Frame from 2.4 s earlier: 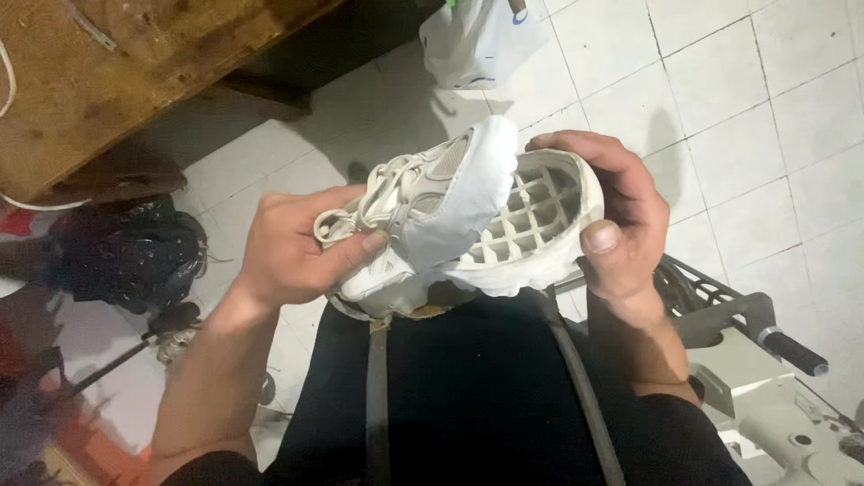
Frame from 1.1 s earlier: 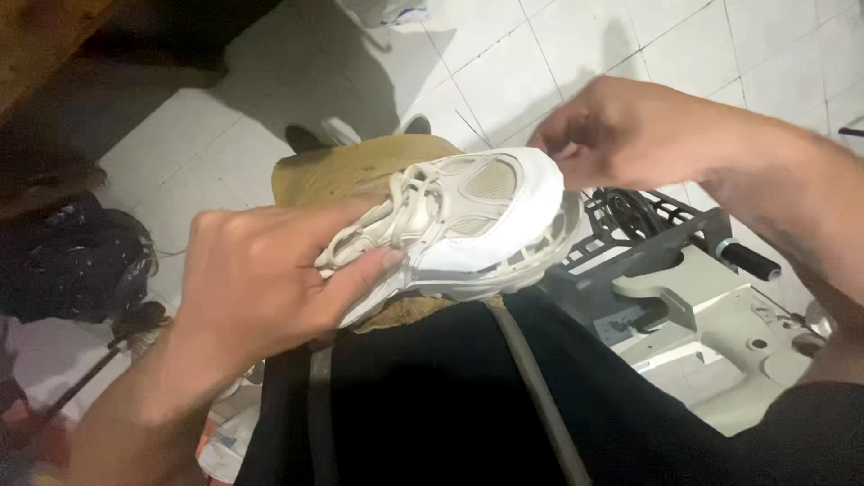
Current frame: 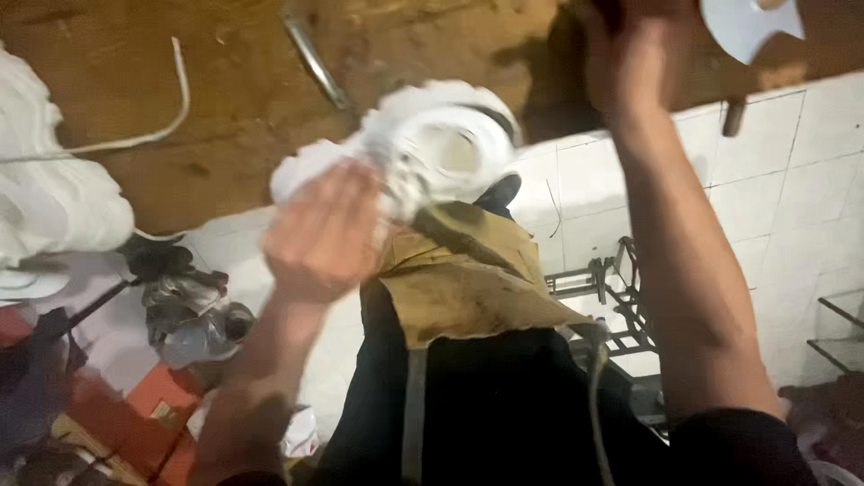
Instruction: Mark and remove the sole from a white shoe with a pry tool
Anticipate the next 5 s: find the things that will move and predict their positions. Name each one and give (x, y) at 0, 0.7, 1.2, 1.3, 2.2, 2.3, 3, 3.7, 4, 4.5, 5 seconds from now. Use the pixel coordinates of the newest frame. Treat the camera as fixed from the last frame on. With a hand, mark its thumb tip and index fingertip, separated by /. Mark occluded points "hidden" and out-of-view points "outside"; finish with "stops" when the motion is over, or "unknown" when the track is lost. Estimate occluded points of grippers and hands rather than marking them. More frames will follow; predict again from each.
white sneaker with loose sole: (402, 159) (407, 142) (419, 151) (419, 150) (426, 145) (428, 148) (424, 144) (434, 153) (442, 138) (404, 98) (378, 61)
small folded piece of sandpaper: hidden (671, 176) (629, 181) (608, 201) (527, 306) (525, 306) (485, 207) (485, 179) (484, 164) (490, 120) (446, 82)
left hand: (407, 232)/(373, 167) (400, 200)/(380, 149) (407, 200)/(384, 151) (408, 202)/(383, 151) (407, 198)/(383, 151) (405, 199)/(382, 152) (405, 188)/(380, 153) (418, 48)/outside (442, 77)/(443, 11) (403, 72)/(381, 62) (389, 32)/(372, 38)
right hand: outside/(592, 13) (681, 182)/(688, 179) (619, 191)/(648, 183) (603, 207)/(631, 191) (527, 314)/(521, 303) (522, 320)/(520, 302) (489, 213)/(476, 201) (472, 192)/(464, 139) (479, 171)/(456, 140) (472, 130)/(486, 106) (439, 88)/(445, 81)

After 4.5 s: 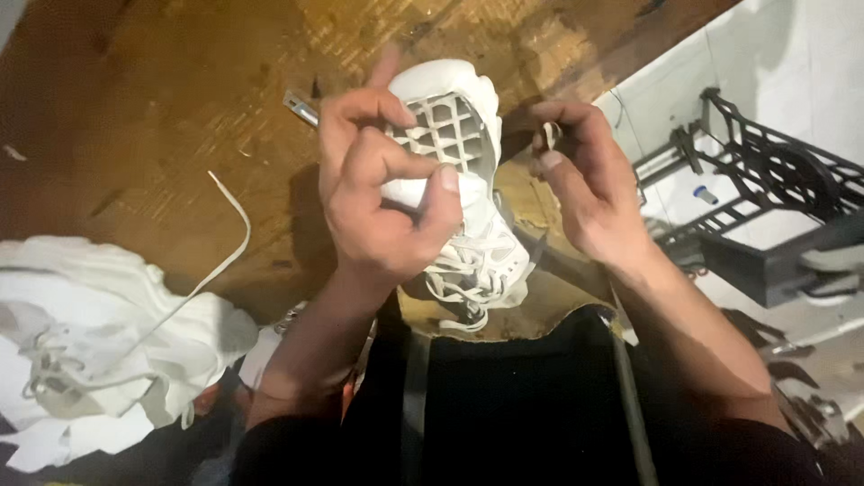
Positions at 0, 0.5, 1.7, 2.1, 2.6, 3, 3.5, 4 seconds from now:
white sneaker with loose sole: (462, 196) (422, 178) (431, 125) (434, 132) (439, 136) (439, 128) stops
small folded piece of sandpaper: (547, 138) (487, 126) (493, 107) (488, 108) (492, 101) (490, 104) (476, 77) (454, 53)
left hand: (448, 168)/(424, 173) (420, 143)/(405, 154) (430, 95)/(412, 110) (434, 96)/(414, 113) (437, 106)/(413, 118) (443, 88)/(453, 93) (431, 95)/(445, 110) (433, 90)/(452, 97)
right hand: (530, 160)/(534, 121) (478, 133)/(483, 126) (488, 102)/(507, 120) (487, 102)/(519, 129) (486, 97)/(516, 122) (492, 105)/(527, 132) (473, 73)/(498, 92) (449, 50)/(492, 78)

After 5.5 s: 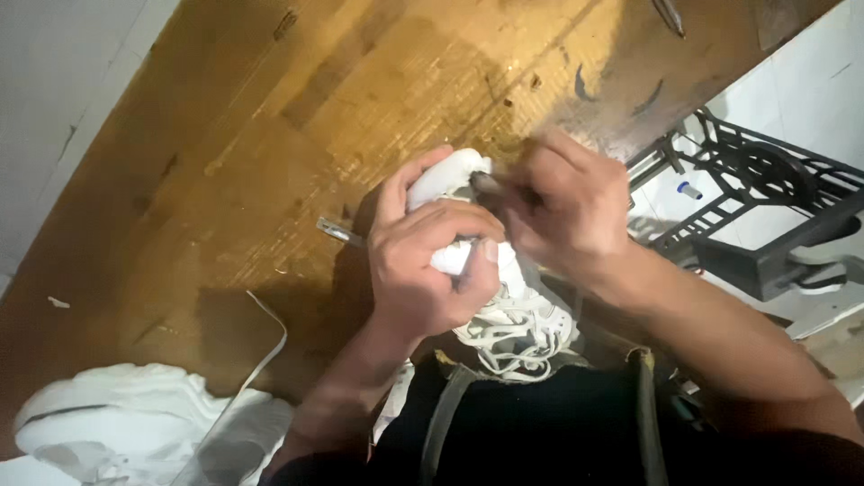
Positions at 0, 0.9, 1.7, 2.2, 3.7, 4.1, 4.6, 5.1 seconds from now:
white sneaker with loose sole: (494, 263) (499, 265) (471, 283) (475, 273) (480, 272) (487, 275) (473, 279) (466, 276)
small folded piece of sandpaper: (483, 182) (517, 137) (508, 143) (508, 143) (508, 143) (515, 151) (490, 196) (492, 184)
left hand: (484, 239)/(498, 242) (483, 241)/(496, 244) (463, 260)/(470, 257) (462, 256)/(474, 251) (472, 247)/(480, 241) (471, 244)/(482, 243) (468, 252)/(478, 249) (474, 249)/(481, 251)
right hand: (485, 190)/(509, 196) (522, 127)/(526, 110) (506, 192)/(524, 213) (519, 156)/(524, 151) (517, 115)/(515, 88) (518, 141)/(520, 135) (485, 187)/(518, 199) (482, 169)/(513, 183)

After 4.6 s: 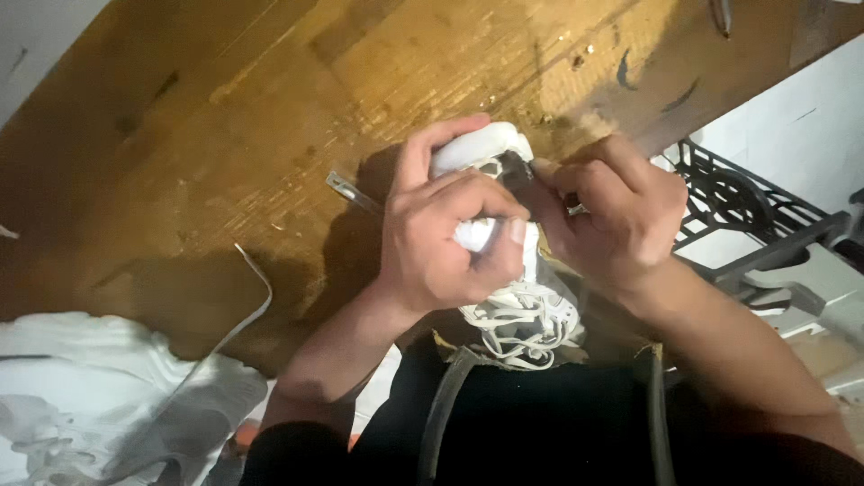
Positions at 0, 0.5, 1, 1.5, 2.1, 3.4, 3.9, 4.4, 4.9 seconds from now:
white sneaker with loose sole: (508, 250) (501, 245) (516, 243) (513, 243) (518, 235) (526, 232) (522, 231) (527, 236) (530, 230)
small folded piece of sandpaper: (521, 170) (526, 157) (530, 149) (526, 152) (550, 167) (549, 155) (533, 136) (540, 143) (552, 143)
left hand: (507, 220)/(515, 219) (515, 217)/(519, 221) (529, 216)/(531, 224) (530, 217)/(527, 220) (536, 218)/(535, 225) (549, 211)/(541, 219) (544, 214)/(534, 218) (541, 210)/(535, 210) (545, 216)/(540, 215)
right hand: (518, 160)/(550, 176) (517, 140)/(549, 158) (528, 133)/(566, 169) (532, 145)/(556, 177) (544, 157)/(586, 184) (547, 144)/(577, 169) (537, 120)/(569, 149) (567, 130)/(579, 152) (556, 143)/(577, 165)

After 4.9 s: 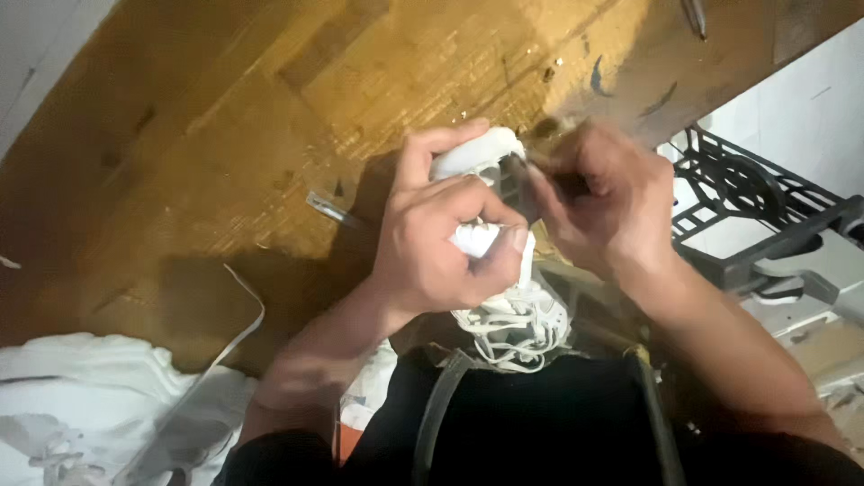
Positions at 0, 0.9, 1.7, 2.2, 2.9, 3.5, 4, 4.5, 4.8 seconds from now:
white sneaker with loose sole: (497, 251) (508, 255) (505, 255) (496, 266) (515, 247) (518, 254) (522, 257) (505, 255) (500, 248)
small folded piece of sandpaper: (521, 161) (513, 168) (515, 167) (539, 173) (569, 180) (585, 168) (574, 210) (519, 201) (522, 187)
left hand: (511, 238)/(507, 236) (511, 227)/(508, 232) (511, 228)/(507, 231) (504, 233)/(482, 234) (504, 227)/(514, 228) (504, 226)/(509, 230) (505, 226)/(507, 231) (510, 228)/(505, 230) (500, 225)/(499, 227)
right hand: (524, 161)/(547, 182) (514, 166)/(537, 171) (500, 190)/(536, 148) (536, 162)/(565, 195) (568, 199)/(577, 165) (593, 167)/(575, 147) (590, 215)/(583, 190) (525, 202)/(535, 197) (525, 182)/(534, 186)

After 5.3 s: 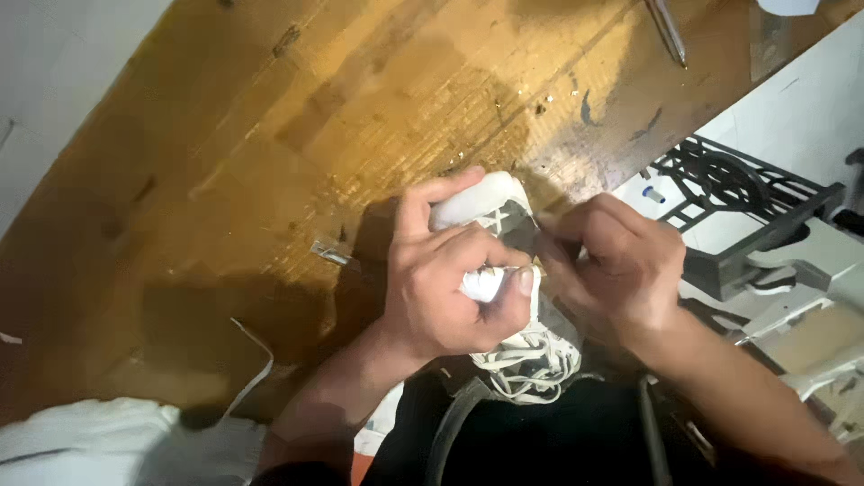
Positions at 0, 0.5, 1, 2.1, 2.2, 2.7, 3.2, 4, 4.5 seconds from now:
small folded piece of sandpaper: (536, 224) (521, 209) (513, 197) (521, 200) (515, 191) (539, 223) (538, 223) (528, 211) (518, 190)
right hand: (535, 218)/(557, 242) (535, 211)/(543, 232) (540, 203)/(549, 228) (538, 199)/(546, 227) (534, 196)/(547, 222) (546, 220)/(548, 237) (535, 216)/(551, 229) (531, 217)/(545, 228) (532, 196)/(561, 225)

